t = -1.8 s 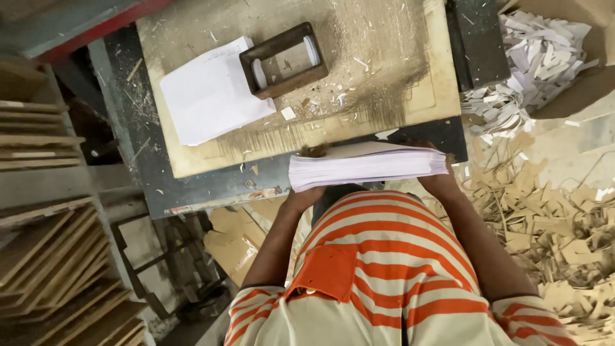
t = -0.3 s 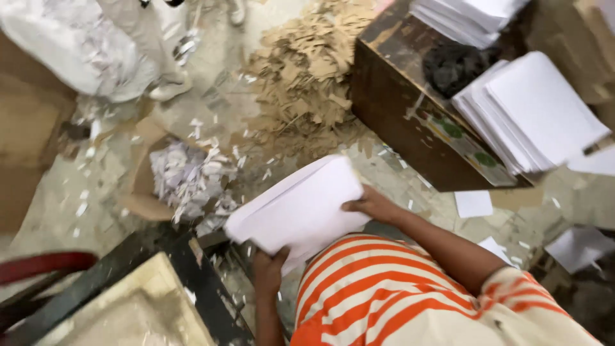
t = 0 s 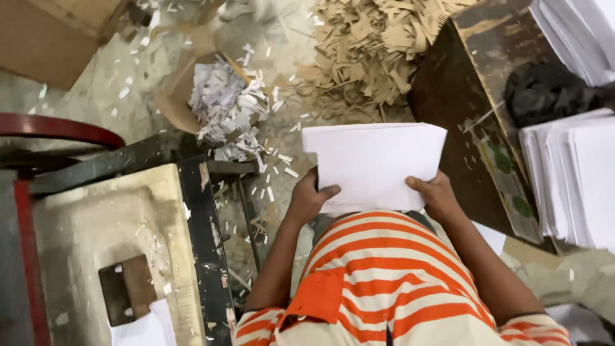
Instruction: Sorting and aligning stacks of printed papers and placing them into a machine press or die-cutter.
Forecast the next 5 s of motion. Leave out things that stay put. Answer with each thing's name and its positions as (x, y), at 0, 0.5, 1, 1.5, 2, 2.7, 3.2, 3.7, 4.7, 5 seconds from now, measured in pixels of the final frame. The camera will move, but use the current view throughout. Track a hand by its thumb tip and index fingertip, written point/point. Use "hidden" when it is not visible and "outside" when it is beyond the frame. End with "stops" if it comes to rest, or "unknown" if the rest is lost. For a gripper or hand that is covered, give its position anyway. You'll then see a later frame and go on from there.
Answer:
stack of white die-cut sheets: (375, 167) (431, 120) (574, 40) outside outside hidden hidden hidden hidden hidden
left hand: (337, 188)/(329, 169) (323, 122)/(349, 112) (368, 97)/(382, 96) (384, 112)/(386, 113) (376, 132)/(378, 131) (383, 138)/(378, 138) (338, 173)/(333, 173) (295, 198)/(292, 199) (165, 336)/(156, 342) (130, 337)/outside
right hand: (408, 180)/(407, 168) (455, 149)/(455, 143) (581, 89)/(592, 84) outside outside (450, 64)/(454, 56) (389, 117)/(381, 110) (361, 147)/(353, 141) (225, 215)/(215, 211) (222, 221)/(215, 216)

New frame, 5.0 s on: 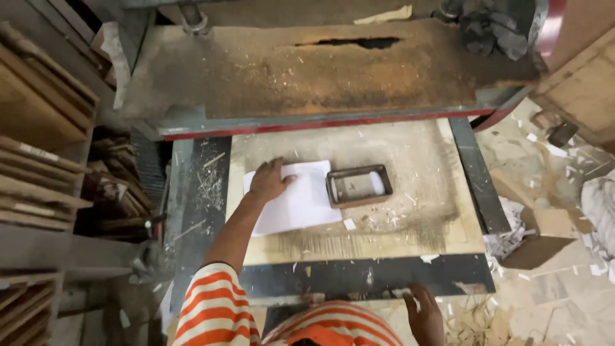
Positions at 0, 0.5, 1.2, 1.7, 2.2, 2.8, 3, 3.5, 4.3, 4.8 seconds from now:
stack of white die-cut sheets: (293, 199) (291, 201) (290, 207) (292, 203) (258, 203) (305, 252) (330, 272) (353, 288) (352, 273) (355, 274)
left hand: (294, 174)/(280, 154) (302, 172)/(284, 173) (304, 172)/(292, 165) (309, 176)/(297, 174) (273, 179)/(259, 175) (310, 259)/(295, 236) (337, 288)/(322, 267) (349, 310)/(351, 283) (311, 279)/(295, 258) (311, 279)/(306, 276)
right hand: (407, 295)/(411, 285) (410, 334)/(413, 329) (406, 337)/(410, 331) outside/(412, 345) unknown

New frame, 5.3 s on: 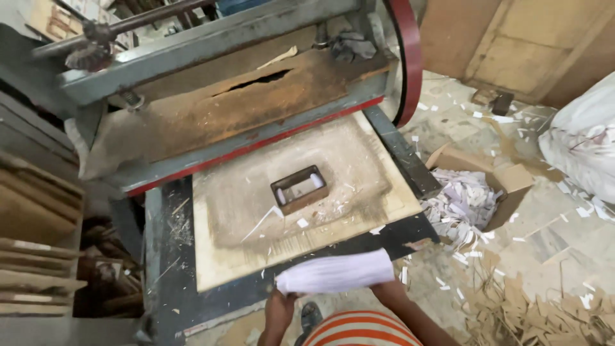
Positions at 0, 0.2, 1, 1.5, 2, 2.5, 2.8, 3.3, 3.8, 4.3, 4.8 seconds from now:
stack of white die-cut sheets: (334, 273) (366, 285) (441, 300) outside outside outside outside outside outside hidden outside
left hand: (294, 291)/(289, 294) (319, 295)/(315, 286) (387, 273)/(388, 267) (444, 321)/(447, 314) outside outside outside outside outside unknown
right hand: (367, 276)/(366, 265) (393, 293)/(392, 282) outside/(462, 344) outside outside outside outside outside outside unknown

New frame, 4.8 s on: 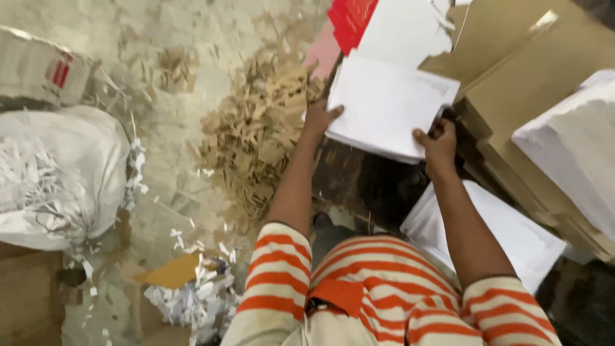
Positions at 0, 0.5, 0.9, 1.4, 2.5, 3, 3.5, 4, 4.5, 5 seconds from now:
left hand: (342, 112)/(336, 110) (303, 100)/(312, 95) (313, 113)/(325, 101) (295, 167)/(304, 159) outside outside outside outside outside outside
right hand: (413, 135)/(431, 123) (413, 124)/(430, 115) (428, 118)/(430, 114) (435, 144)/(447, 129) (283, 299)/(280, 292) outside outside outside outside outside

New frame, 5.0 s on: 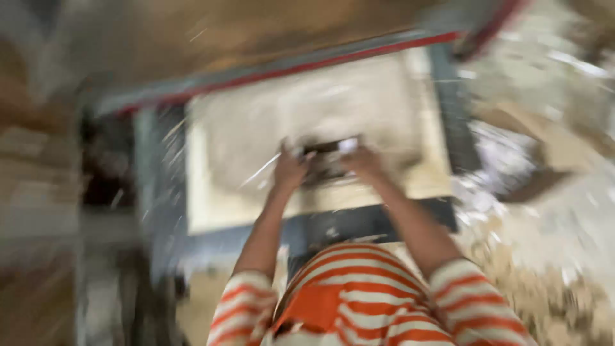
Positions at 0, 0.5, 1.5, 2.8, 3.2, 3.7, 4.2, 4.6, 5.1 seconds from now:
rectangular metal cutting die: (327, 161) (310, 153) (311, 159) (322, 155) (323, 155) (320, 156) stops
bundle of white paper offcuts: (348, 145) (335, 131) hidden hidden (341, 137) (367, 140) (399, 143) (433, 243) (391, 216)
bundle of white paper offcuts: (298, 154) (282, 142) (283, 149) hidden hidden hidden (297, 157) (276, 179) (376, 201)
left hand: (313, 155)/(283, 143) (288, 155)/(281, 130) (292, 161)/(287, 137) (302, 158)/(297, 140) (302, 154)/(296, 140) (302, 159)/(295, 139) (304, 164)/(287, 138) (291, 177)/(275, 161) (386, 201)/(381, 162)
right hand: (350, 160)/(361, 155) (328, 154)/(347, 129) (331, 175)/(353, 134) (345, 157)/(349, 127) (342, 156)/(348, 127) (344, 154)/(348, 125) (381, 154)/(394, 123) (422, 243)/(431, 219) (384, 217)/(385, 188)

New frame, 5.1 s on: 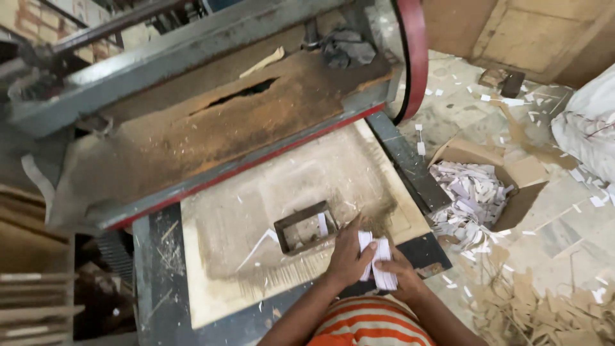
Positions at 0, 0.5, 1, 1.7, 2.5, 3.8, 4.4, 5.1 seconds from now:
bundle of white paper offcuts: (383, 263) (401, 258) hidden hidden hidden hidden hidden hidden
bundle of white paper offcuts: (365, 252) (381, 255) hidden hidden hidden hidden hidden hidden
thin wad of white paper offcuts: (322, 225) (322, 225) (317, 222) (311, 219) (436, 257) hidden hidden hidden
left hand: (374, 249)/(359, 216) (353, 248)/(353, 226) (316, 229)/(310, 226) (316, 228)/(309, 220) (399, 292)/(397, 271) outside outside outside
right hand: (377, 265)/(371, 239) (394, 254)/(391, 230) (489, 246)/(503, 248) (465, 320)/(469, 318) (447, 272)/(446, 263) outside outside outside

